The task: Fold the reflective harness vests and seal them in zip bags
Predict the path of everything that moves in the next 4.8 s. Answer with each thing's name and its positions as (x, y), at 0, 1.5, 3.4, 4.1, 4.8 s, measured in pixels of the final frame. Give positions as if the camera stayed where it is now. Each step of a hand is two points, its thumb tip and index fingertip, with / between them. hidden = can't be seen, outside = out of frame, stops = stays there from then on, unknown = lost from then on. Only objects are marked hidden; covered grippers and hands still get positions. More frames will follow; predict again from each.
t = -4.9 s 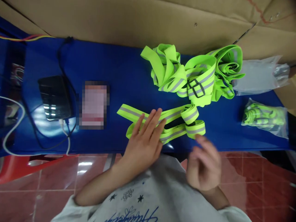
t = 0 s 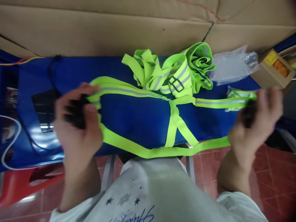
neon green reflective harness vest: (172, 114) (162, 113) (157, 141) (161, 133) (165, 130)
left hand: (91, 107)/(91, 88) (158, 121)/(164, 99) (141, 149)/(159, 169) (166, 137)/(165, 131) (169, 151)/(172, 138)
right hand: (239, 112)/(260, 91) (176, 120)/(164, 101) (180, 127)/(166, 137) (168, 129)/(159, 126) (163, 111)/(165, 115)

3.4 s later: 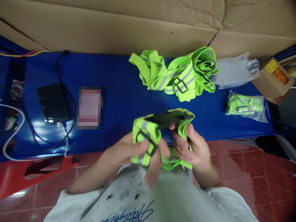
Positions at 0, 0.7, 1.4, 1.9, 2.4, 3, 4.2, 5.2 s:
neon green reflective harness vest: (163, 137) (164, 131) (169, 128) (169, 123) (172, 117) (171, 113) (158, 119) (161, 112)
left hand: (150, 142)/(164, 163) (169, 135)/(168, 130) (172, 148)/(175, 137) (165, 145)/(169, 139) (181, 127)/(181, 127) (161, 125)/(174, 116) (165, 108)/(166, 106) (172, 121)/(176, 115)
right hand: (185, 125)/(171, 134) (172, 128)/(163, 125) (168, 110)/(169, 114) (168, 107)/(166, 106) (168, 94)/(166, 96) (174, 102)/(171, 90) (162, 112)/(164, 100) (160, 91)/(164, 88)

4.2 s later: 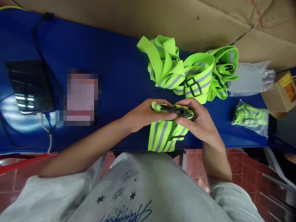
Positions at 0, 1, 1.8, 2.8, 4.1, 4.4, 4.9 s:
neon green reflective harness vest: (167, 126) (173, 119) (164, 123) (174, 127) (189, 109) (182, 131) (172, 131)
left hand: (180, 117)/(177, 111) (186, 133)/(189, 125) (176, 132)/(180, 127) (184, 133)/(184, 125) (187, 149)/(185, 142) (182, 145)/(184, 144) (181, 136)/(181, 134)
right hand: (174, 119)/(177, 105) (176, 95)/(179, 89) (162, 123)/(163, 107) (173, 110)/(168, 107) (194, 94)/(197, 63) (183, 111)/(175, 107) (183, 113)/(170, 115)

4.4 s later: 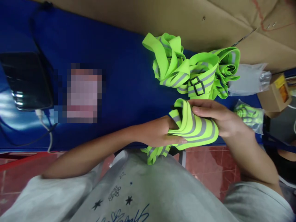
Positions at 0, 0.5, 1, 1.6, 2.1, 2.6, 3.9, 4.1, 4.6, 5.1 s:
neon green reflective harness vest: (189, 128) (178, 128) (175, 128) (183, 126) (183, 122) (174, 125) (178, 133) (179, 125) (168, 125) (174, 119)
left hand: (188, 142)/(190, 140) (187, 133)/(186, 131) (188, 134)/(188, 132) (191, 145)/(186, 141) (189, 139)/(194, 132) (186, 129)/(192, 132) (190, 150)/(192, 144) (185, 138)/(186, 137) (180, 129)/(182, 133) (188, 125)/(186, 121)
right hand: (191, 109)/(181, 105) (190, 110)/(175, 113) (174, 122)/(174, 114) (184, 118)/(183, 106) (186, 101)/(181, 96) (191, 100)/(172, 97) (181, 117)/(184, 109) (186, 104)/(183, 95) (176, 119)/(168, 96) (175, 113)/(175, 93)

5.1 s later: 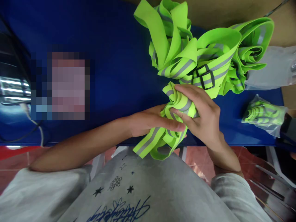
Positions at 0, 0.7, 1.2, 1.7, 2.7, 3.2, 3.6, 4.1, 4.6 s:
neon green reflective harness vest: (171, 120) (173, 115) (184, 115) (174, 114) (185, 101) (180, 107) (178, 134) (171, 109) (167, 103)
left hand: (188, 130)/(187, 122) (183, 135)/(187, 124) (184, 138)/(185, 138) (184, 135)/(183, 140) (183, 123)/(179, 126) (190, 140)/(189, 72) (184, 146)/(183, 130) (189, 113)/(177, 98) (181, 97)/(169, 88)
right hand: (173, 113)/(173, 88) (172, 114)/(173, 88) (189, 107)/(183, 104) (185, 117)/(181, 97) (189, 97)/(186, 89) (190, 87)/(172, 92) (177, 106)/(162, 112) (183, 119)/(180, 94) (247, 91)/(210, 76)

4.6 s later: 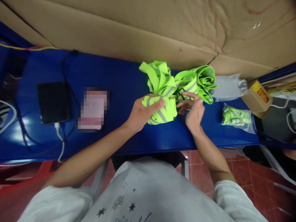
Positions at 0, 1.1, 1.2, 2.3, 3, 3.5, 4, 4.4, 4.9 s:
neon green reflective harness vest: (161, 110) (150, 118) (149, 115) (132, 128) (142, 130) (143, 122) (142, 122) (144, 118) (139, 111)
clear zip bag: hidden (226, 85) (243, 75) (166, 109) (160, 104) (162, 102) (161, 99) (161, 98) (155, 90)
left hand: (168, 104)/(161, 102) (155, 109)/(152, 107) (156, 111)/(152, 106) (127, 113)/(144, 115) (142, 125)/(150, 117) (149, 120)/(149, 112) (143, 115)/(149, 110) (148, 112)/(145, 104) (137, 101)/(135, 100)
right hand: (200, 97)/(184, 93) (216, 90)/(217, 87) (236, 83)/(231, 82) (180, 95)/(181, 94) (160, 134)/(157, 124) (165, 117)/(157, 110) (159, 123)/(158, 108) (165, 116)/(158, 106) (159, 118)/(155, 114)

